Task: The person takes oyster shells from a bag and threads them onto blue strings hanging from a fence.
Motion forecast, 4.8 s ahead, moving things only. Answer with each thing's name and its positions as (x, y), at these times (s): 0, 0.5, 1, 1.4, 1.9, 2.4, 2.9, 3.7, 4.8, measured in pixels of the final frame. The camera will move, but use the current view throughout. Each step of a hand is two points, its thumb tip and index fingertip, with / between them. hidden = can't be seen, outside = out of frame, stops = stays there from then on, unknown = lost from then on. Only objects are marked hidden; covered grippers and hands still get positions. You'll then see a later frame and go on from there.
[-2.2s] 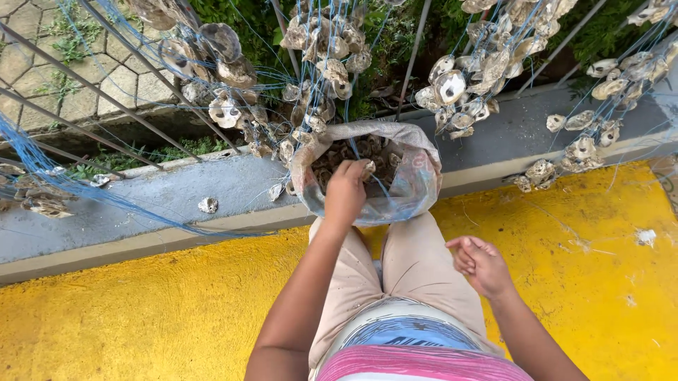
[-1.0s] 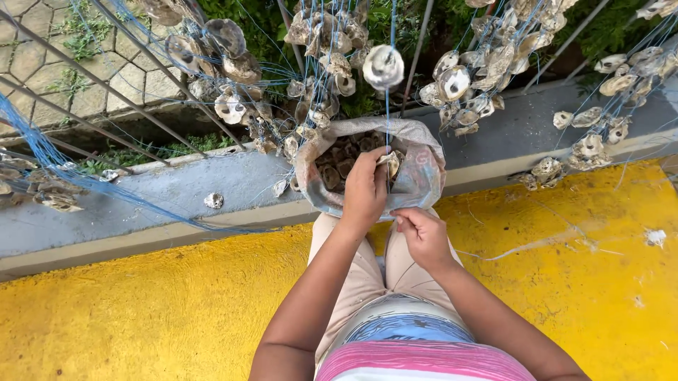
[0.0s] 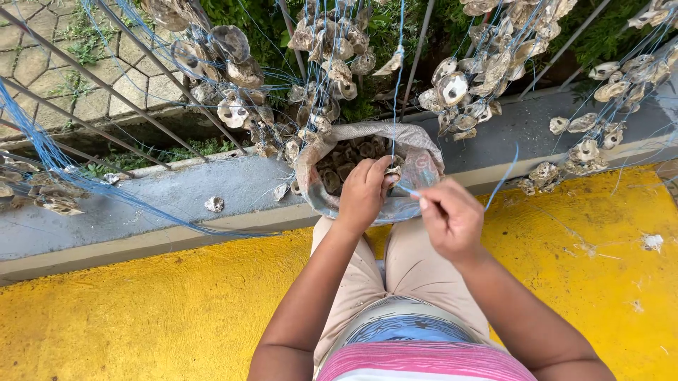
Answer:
blue string: (395, 138) (407, 132) (413, 128) (413, 128) (381, 122) (390, 109) (405, 111) (392, 118) (386, 118)
small tan oyster shell: (394, 168) (404, 181) (405, 173) (406, 173) (382, 162) (391, 165) (385, 164) (384, 166) (380, 171)
left hand: (392, 176)/(389, 157) (400, 167)/(402, 170) (397, 159)/(395, 168) (398, 159)/(391, 168) (377, 153)/(374, 160) (387, 157)/(383, 161) (379, 151)/(378, 162) (381, 153)/(384, 153) (379, 158)/(386, 155)
right hand: (424, 196)/(419, 192) (407, 145)/(403, 139) (415, 147)/(416, 139) (404, 154)/(400, 143) (428, 148)/(421, 146) (403, 113)/(400, 92) (402, 129)/(405, 116) (408, 181)/(393, 162) (391, 186)/(382, 174)

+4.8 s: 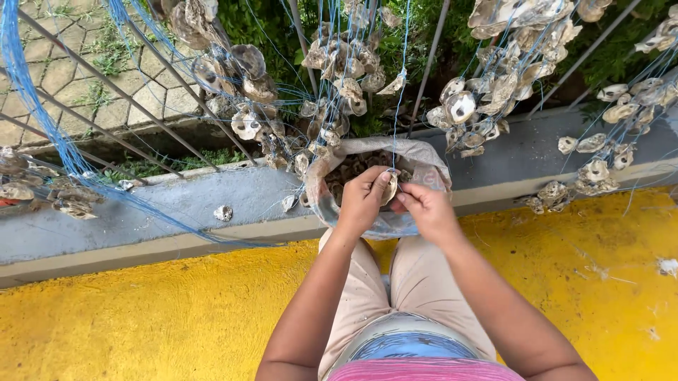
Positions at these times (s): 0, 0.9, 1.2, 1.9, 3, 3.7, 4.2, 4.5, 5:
blue string: (395, 135) (423, 164) (424, 154) (421, 149) (398, 201) (400, 198) (444, 177) (430, 149) (429, 145)
small tan oyster shell: (389, 188) (409, 179) (411, 169) (407, 164) (405, 99) stops
long white oyster shell: hidden hidden hidden (362, 176) (355, 179) (366, 202) (382, 226) stops
left hand: (388, 174)/(395, 172) (355, 187)/(355, 190) (346, 200)/(345, 196) (357, 183)/(353, 171) (366, 175)/(358, 177) (376, 195)/(368, 178) (388, 223)/(388, 205) (394, 223)/(394, 206) (385, 218)/(393, 203)
right hand: (398, 202)/(390, 190) (421, 201)/(417, 197) (420, 196)/(416, 192) (414, 189)/(410, 185) (482, 242)/(469, 236) (523, 196)/(521, 189) (414, 206)/(411, 200) stops

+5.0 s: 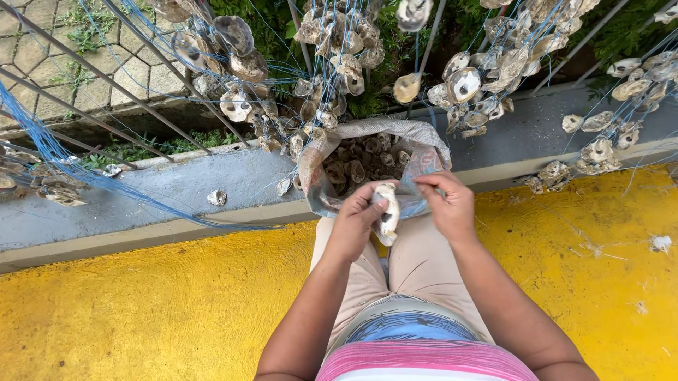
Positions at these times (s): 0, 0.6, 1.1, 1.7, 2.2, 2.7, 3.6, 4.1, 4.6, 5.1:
blue string: (433, 122) (436, 119) (432, 103) (425, 99) (447, 125) (413, 110) (380, 146) (379, 151) (395, 116) (396, 116)
long white oyster shell: (386, 213) (354, 160) hidden hidden hidden hidden hidden hidden hidden hidden
speckled white oyster shell: hidden hidden hidden (382, 164) (400, 194) (402, 200) (380, 181) (381, 185) (391, 200) (388, 200)
left hand: (387, 200)/(396, 185) (347, 167)/(351, 152) (365, 167)/(369, 163) (376, 164)/(381, 159) (397, 193)/(401, 180) (402, 197)/(407, 187) (372, 184)/(380, 170) (374, 189)/(381, 175) (387, 202)/(392, 191) (384, 203)/(388, 193)
right hand: (420, 186)/(416, 180) (459, 185)/(459, 179) (451, 184)/(451, 178) (439, 182)/(438, 175) (423, 185)/(419, 178) (415, 193)/(411, 187) (468, 208)/(458, 210) (458, 201)/(447, 203) stops

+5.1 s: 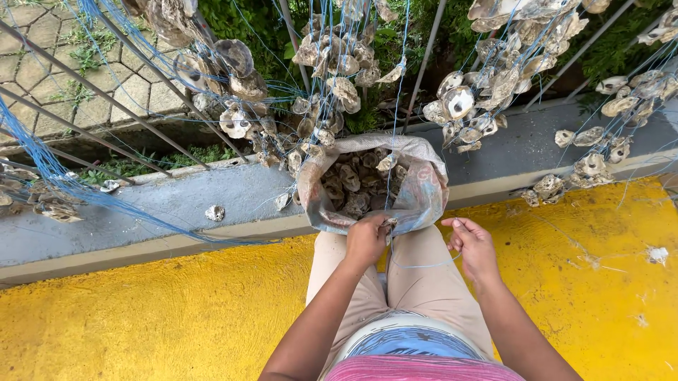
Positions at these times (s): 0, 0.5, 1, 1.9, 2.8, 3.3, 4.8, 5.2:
blue string: (393, 143) (393, 142) (390, 145) (386, 187) (406, 182) (407, 186) (413, 197) (420, 198)
speckled white oyster shell: (388, 225) (387, 227) (385, 229) (386, 227) (393, 242) (403, 254) (403, 246) (401, 245)
left hand: (384, 228)/(387, 218) (381, 231)/(386, 219) (382, 230)/(384, 222) (386, 227)/(387, 217) (388, 242)/(389, 229) (401, 242)/(402, 239) (402, 231)/(402, 229) (400, 234)/(397, 234)
right hand: (455, 222)/(444, 223) (460, 225)/(449, 226) (463, 228)/(451, 229) (387, 259)/(391, 247) (397, 255)/(395, 249) (415, 219)/(409, 212) (420, 225)/(417, 216) (416, 227)/(413, 218)

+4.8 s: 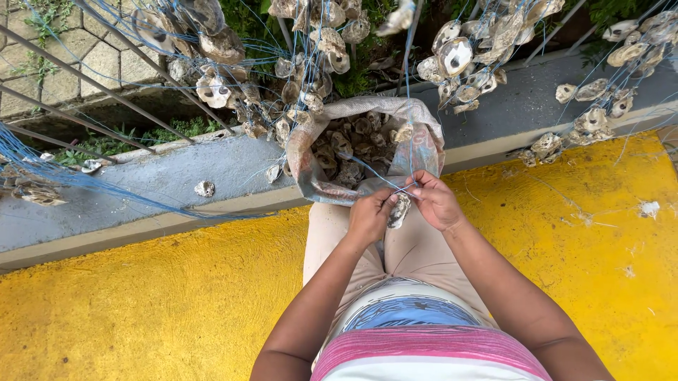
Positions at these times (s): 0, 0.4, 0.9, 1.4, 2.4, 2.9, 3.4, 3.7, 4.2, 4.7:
blue string: (407, 159) (414, 160) (408, 169) (399, 165) (398, 172) (407, 156) (377, 167) (403, 128) (381, 163) (402, 159)
speckled white oyster shell: (397, 211) (395, 210) (386, 219) (390, 220) (393, 223) (383, 218) (369, 218) (379, 219) stops
left hand: (396, 195)/(396, 193) (394, 199)/(391, 198) (385, 203)/(393, 203) (393, 214)/(393, 209) (393, 221)/(396, 218) (385, 213)/(384, 206) (370, 206)/(373, 197) (376, 215)/(381, 203) (374, 207)/(383, 199) (379, 207)/(381, 206)
right hand: (415, 189)/(411, 179) (411, 190)/(408, 182) (407, 213)/(403, 207) (399, 242)/(395, 239) (407, 206)/(404, 214) (387, 209)/(389, 203) (411, 188)/(415, 186) (389, 190)/(385, 187) (429, 184)/(419, 177) (396, 198)/(393, 194)

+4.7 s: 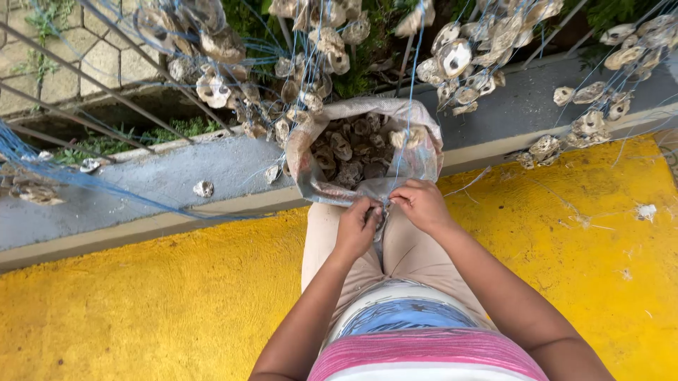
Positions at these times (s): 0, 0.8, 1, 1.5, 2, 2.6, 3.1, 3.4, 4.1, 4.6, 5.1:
blue string: (400, 161) (381, 165) (369, 166) (378, 167) (402, 127) (399, 162) (403, 167) (404, 167) (386, 169) (363, 167) (384, 174)
left hand: (377, 209)/(380, 208) (376, 212)/(368, 222) (366, 201)/(362, 214) (377, 200)/(375, 212) (376, 200)/(372, 207) (380, 199)/(374, 204) (380, 202)/(375, 208) (386, 207)/(379, 212) (386, 211)/(383, 205) (365, 196)/(373, 203) (385, 206)/(381, 210)
right hand: (395, 199)/(392, 196) (386, 211)/(376, 203) (401, 198)/(391, 190) (380, 202)/(382, 196) (389, 193)/(385, 192) (398, 195)/(396, 192) (391, 206)/(389, 201) (400, 214)/(395, 205) (394, 230)/(394, 228) (385, 238)/(382, 241) (382, 254)/(371, 248)

